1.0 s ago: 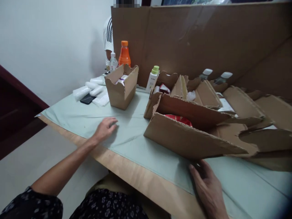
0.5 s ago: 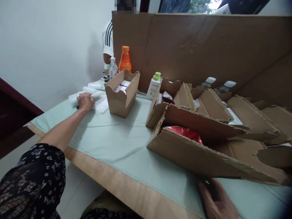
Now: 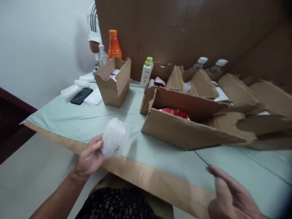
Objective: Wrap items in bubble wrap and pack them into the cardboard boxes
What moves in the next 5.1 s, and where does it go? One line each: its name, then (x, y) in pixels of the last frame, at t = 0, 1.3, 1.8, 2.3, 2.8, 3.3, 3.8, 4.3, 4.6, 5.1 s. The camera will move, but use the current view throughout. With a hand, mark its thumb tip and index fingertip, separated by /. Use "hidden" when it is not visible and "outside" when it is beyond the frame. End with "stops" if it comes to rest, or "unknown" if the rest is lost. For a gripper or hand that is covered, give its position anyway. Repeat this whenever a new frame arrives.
bubble wrap strip: (114, 138) (180, 172) (177, 166) (171, 163) (172, 168) (138, 160) (131, 158) (127, 140) (127, 144) (125, 143)
left hand: (104, 140)/(109, 137) (126, 147)/(127, 143) (143, 166)/(152, 154) (143, 170)/(151, 155) (128, 147)/(127, 146) (121, 116)/(124, 105) (112, 178)/(127, 160) (120, 153)/(119, 135) (123, 172)/(127, 157) (122, 161)/(123, 150)
right hand: (215, 176)/(212, 165) (223, 175)/(223, 173) (160, 165)/(154, 151) (225, 190)/(220, 177) (217, 181)/(214, 182) (149, 197)/(152, 173) (146, 187)/(136, 177) (142, 169)/(132, 158) (139, 165)/(131, 163) (137, 164)/(129, 160)

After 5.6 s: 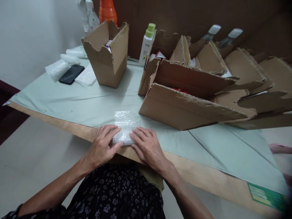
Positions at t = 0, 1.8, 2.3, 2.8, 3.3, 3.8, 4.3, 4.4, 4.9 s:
cardboard box with red snack bag: (185, 100) (187, 105) (185, 103) (173, 102) (176, 122) (254, 137) (260, 155) (226, 117) (127, 111)
bubble wrap strip: (125, 129) (252, 110) (223, 105) (204, 103) (218, 129) hidden hidden hidden (152, 97)
left hand: (120, 140)/(122, 130) (161, 111)/(168, 109) (162, 110)/(171, 106) unknown
right hand: (133, 143)/(128, 136) (262, 108)/(268, 111) (195, 100)/(195, 99) (215, 127)/(216, 115) (232, 156)/(213, 137) unknown

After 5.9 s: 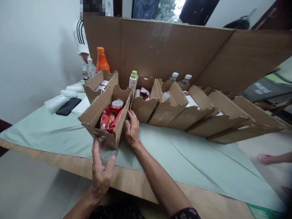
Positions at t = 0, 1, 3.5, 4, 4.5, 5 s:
cardboard box with red snack bag: (109, 117) (123, 97) stops
cardboard box with white and purple packs: (99, 85) (102, 93) (159, 125) stops
bubble wrap strip: (117, 103) (126, 87) stops
bubble wrap strip: (82, 107) (82, 107) (85, 116) (125, 165) (149, 171) (157, 172)
left hand: (113, 154)/(96, 138) (99, 94)/(96, 94) (78, 113)/(77, 114) (128, 173)/(121, 171) (116, 172)/(115, 173) (121, 157)/(123, 145)
right hand: (126, 119)/(126, 110) (132, 118)/(128, 118) (182, 137)/(182, 135) (123, 195)/(129, 160) (177, 175)/(173, 171) (215, 188)/(216, 176)

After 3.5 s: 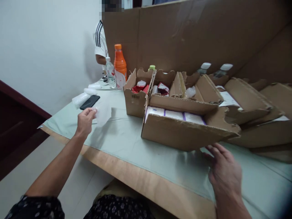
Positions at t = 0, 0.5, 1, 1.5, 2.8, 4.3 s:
bubble wrap strip: (102, 113) (138, 167) (164, 179) (173, 182) (178, 180) (156, 172)
left hand: (96, 110)/(96, 111) (140, 175)/(133, 171) (128, 172)/(127, 171) (134, 157)/(136, 145) (130, 164)/(137, 151) (143, 163)/(148, 152)
right hand: (211, 145)/(211, 143) (134, 197)/(142, 162) (201, 191)/(195, 184) outside/(269, 209) (246, 217)/(244, 203) (171, 184)/(166, 175)

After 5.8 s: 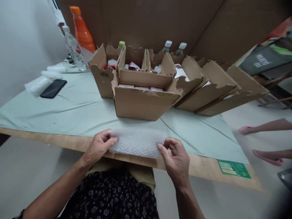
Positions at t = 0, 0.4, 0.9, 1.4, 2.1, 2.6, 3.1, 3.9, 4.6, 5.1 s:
cardboard box with white and purple packs: (144, 97) (144, 97) (144, 97) (144, 97) (144, 108) (199, 86) (209, 99) (57, 105) (85, 70) (84, 69)
bubble wrap strip: (137, 143) (161, 92) (145, 87) (145, 89) (143, 100) (188, 73) (192, 90) (54, 99) (85, 62) (83, 60)
left hand: (117, 137)/(119, 135) (119, 96)/(120, 85) (124, 88)/(124, 86) (133, 75)/(129, 78) (114, 112)/(111, 94) (138, 73)/(140, 45) (143, 94)/(138, 59) unknown
right hand: (159, 144)/(162, 142) (193, 99)/(198, 89) (169, 90)/(165, 92) (172, 75)/(170, 87) (171, 117)/(176, 100) (253, 111)/(242, 89) unknown

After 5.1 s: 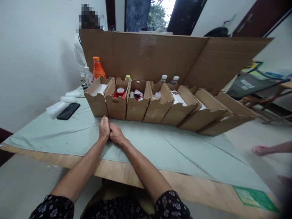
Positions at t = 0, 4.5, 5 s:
left hand: (107, 116)/(109, 114) (117, 136)/(118, 130) (163, 170)/(166, 155)
right hand: (110, 130)/(106, 129) (174, 162)/(174, 153) (188, 192)/(179, 180)

